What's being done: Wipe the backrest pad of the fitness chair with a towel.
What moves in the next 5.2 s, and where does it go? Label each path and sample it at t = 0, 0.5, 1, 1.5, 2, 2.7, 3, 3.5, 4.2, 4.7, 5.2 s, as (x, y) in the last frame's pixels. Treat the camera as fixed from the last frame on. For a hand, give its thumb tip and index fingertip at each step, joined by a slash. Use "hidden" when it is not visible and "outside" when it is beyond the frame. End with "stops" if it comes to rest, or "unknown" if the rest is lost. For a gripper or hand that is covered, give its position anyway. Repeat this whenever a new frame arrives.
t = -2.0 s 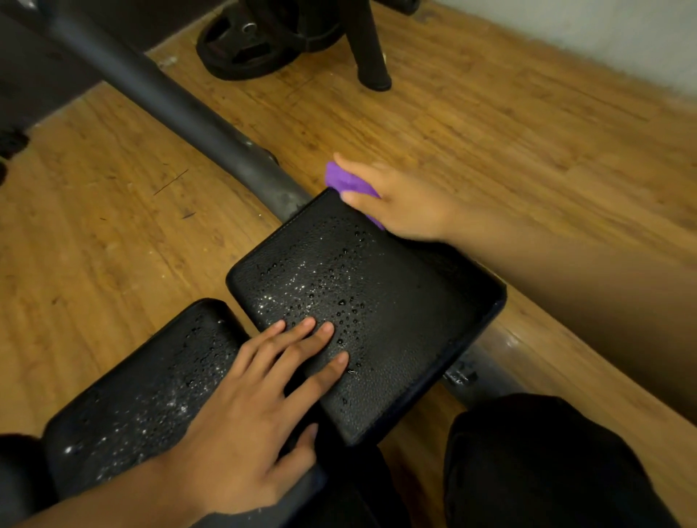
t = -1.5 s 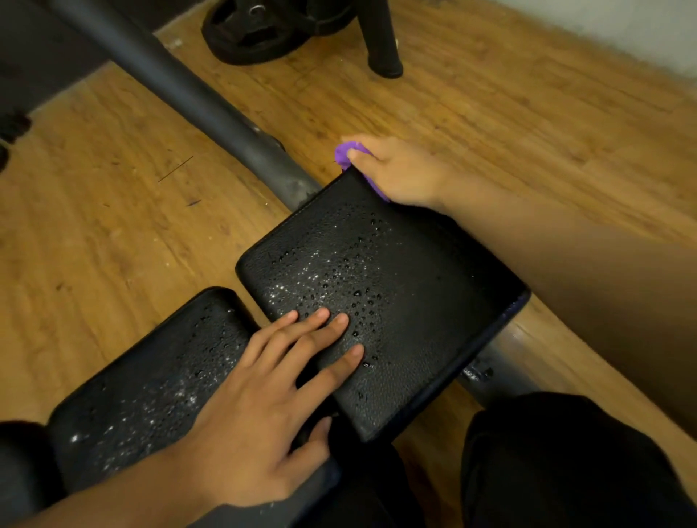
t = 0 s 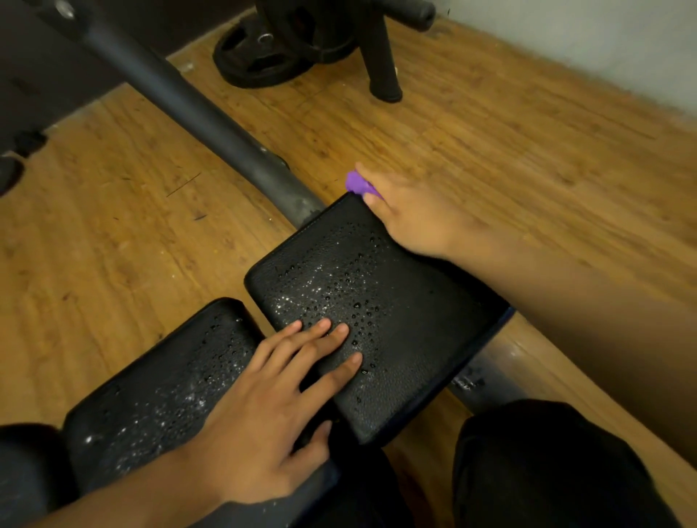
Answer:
purple and dark gray towel: (360, 185) (380, 208) (437, 270) (353, 203) (395, 235) (409, 245) (355, 190) (366, 223) (361, 252) (411, 302) (328, 213)
left hand: (329, 423)/(359, 352) (323, 422)/(337, 347) (270, 447)/(262, 364) (266, 452)/(259, 371) (265, 447)/(255, 372) (272, 443)/(261, 369) stops
right hand: (368, 195)/(359, 171) (380, 227)/(367, 186) (446, 300)/(426, 245) (356, 210)/(344, 172) (393, 249)/(383, 205) (411, 268)/(403, 222) (348, 201)/(351, 161) (362, 251)/(353, 207) (365, 273)/(347, 226) (419, 332)/(393, 281) (316, 228)/(320, 183)

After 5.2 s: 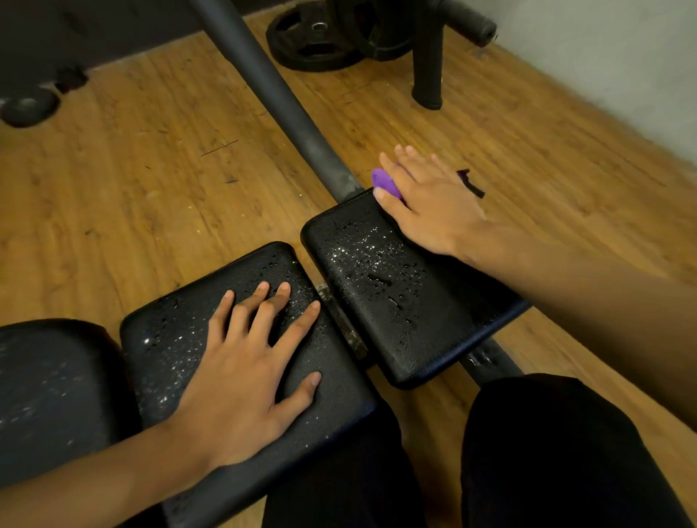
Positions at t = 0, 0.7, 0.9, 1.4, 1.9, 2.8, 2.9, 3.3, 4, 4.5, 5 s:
purple and dark gray towel: (388, 184) (397, 180) (466, 258) (395, 190) (380, 206) (369, 200) (404, 246) (363, 193) (342, 195) (419, 304) (353, 211)
right hand: (378, 194)/(383, 157) (393, 188)/(393, 153) (469, 281)/(452, 239) (392, 202)/(384, 169) (378, 215)/(368, 183) (366, 214)/(364, 178) (405, 267)/(396, 224) (359, 201)/(358, 162) (340, 201)/(336, 164) (413, 329)/(395, 279) (349, 226)/(342, 197)

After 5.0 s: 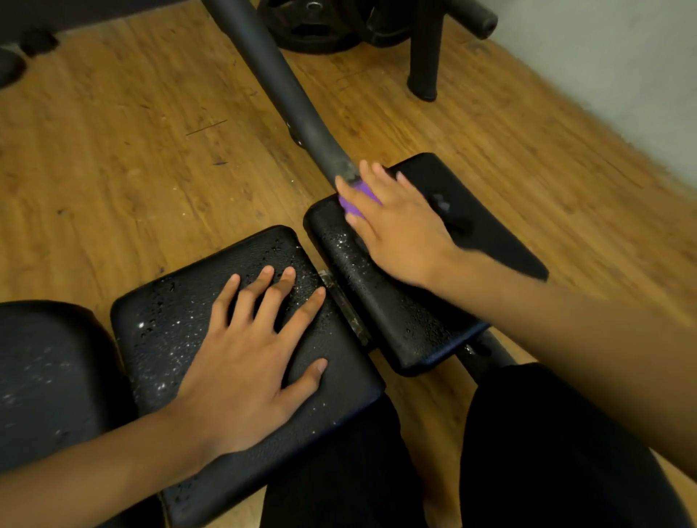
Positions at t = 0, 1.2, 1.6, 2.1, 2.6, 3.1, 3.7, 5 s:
purple and dark gray towel: (358, 197) (378, 207) (411, 258) (329, 219) (378, 284) (359, 262) (314, 234) (379, 287)
left hand: (321, 359)/(315, 293) (321, 360)/(310, 291) (322, 359)/(308, 292) (321, 360)/(310, 290) (321, 357)/(309, 289) (321, 360)/(309, 291) (318, 358)/(295, 286) (315, 358)/(295, 284)
right hand: (354, 213)/(346, 183) (366, 202)/(369, 153) (411, 275)/(410, 211) (334, 209)/(326, 170) (374, 283)/(365, 235) (367, 296)/(345, 249) (333, 269)/(307, 227) (410, 282)/(414, 233)

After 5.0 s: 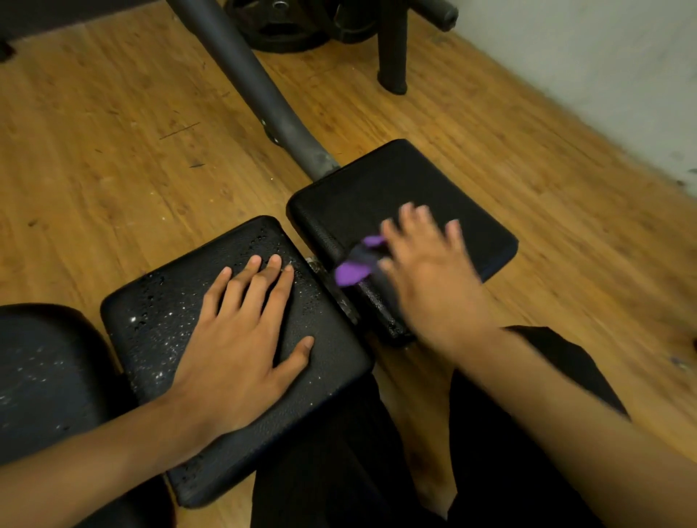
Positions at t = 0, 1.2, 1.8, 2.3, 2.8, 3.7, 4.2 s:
purple and dark gray towel: (364, 267) (374, 301) (353, 270) (319, 193) (320, 185) (320, 176) (320, 171)
left hand: (308, 336)/(284, 269) (310, 335)/(284, 271) (310, 338)/(285, 275) (310, 339)/(286, 274) (311, 340)/(287, 275) (326, 349)/(286, 279) (317, 348)/(287, 278)
right hand: (393, 258)/(394, 213) (382, 339)/(365, 297) (387, 332)/(364, 267) (335, 214)/(323, 179) (323, 155)/(328, 140) (315, 168)/(329, 184) (318, 155)/(338, 176)

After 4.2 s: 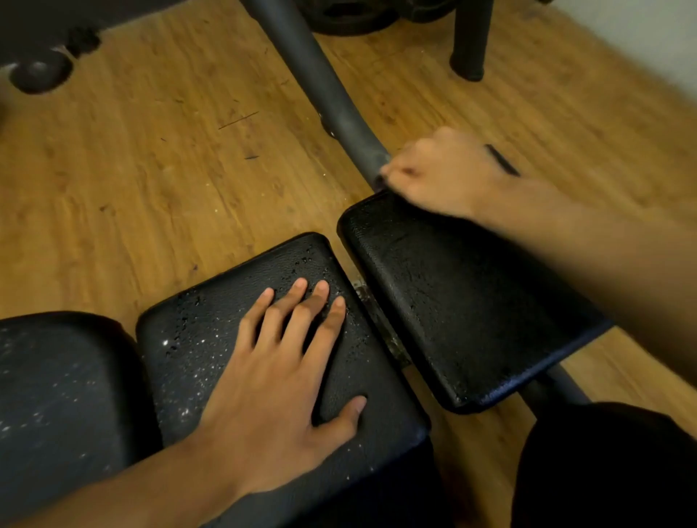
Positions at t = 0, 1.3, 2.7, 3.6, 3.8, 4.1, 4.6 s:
purple and dark gray towel: (380, 182) (336, 211) (342, 219) (339, 220) (339, 221) (338, 221) hidden
right hand: (380, 164)/(400, 187) (336, 192)/(355, 212) (321, 200)/(357, 222) (371, 176)/(410, 197) (377, 161)/(417, 188) (328, 197)/(350, 216) (356, 187)/(389, 209)

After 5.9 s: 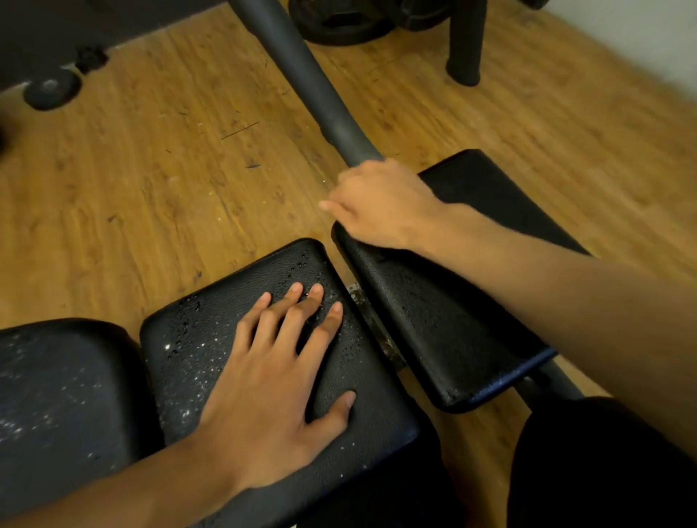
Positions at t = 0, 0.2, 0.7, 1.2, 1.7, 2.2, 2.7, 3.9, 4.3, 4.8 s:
purple and dark gray towel: hidden (452, 177) (421, 160) (344, 223) (347, 226) (356, 262) (426, 412) (344, 208) (433, 160) (446, 151)
right hand: (319, 198)/(352, 213) (423, 134)/(432, 164) (425, 147)/(423, 164) (330, 281)/(330, 238) (342, 284)/(329, 231) (365, 299)/(344, 256) (391, 355)/(367, 320) (346, 191)/(332, 201) (448, 148)/(456, 172) (428, 148)/(449, 173)

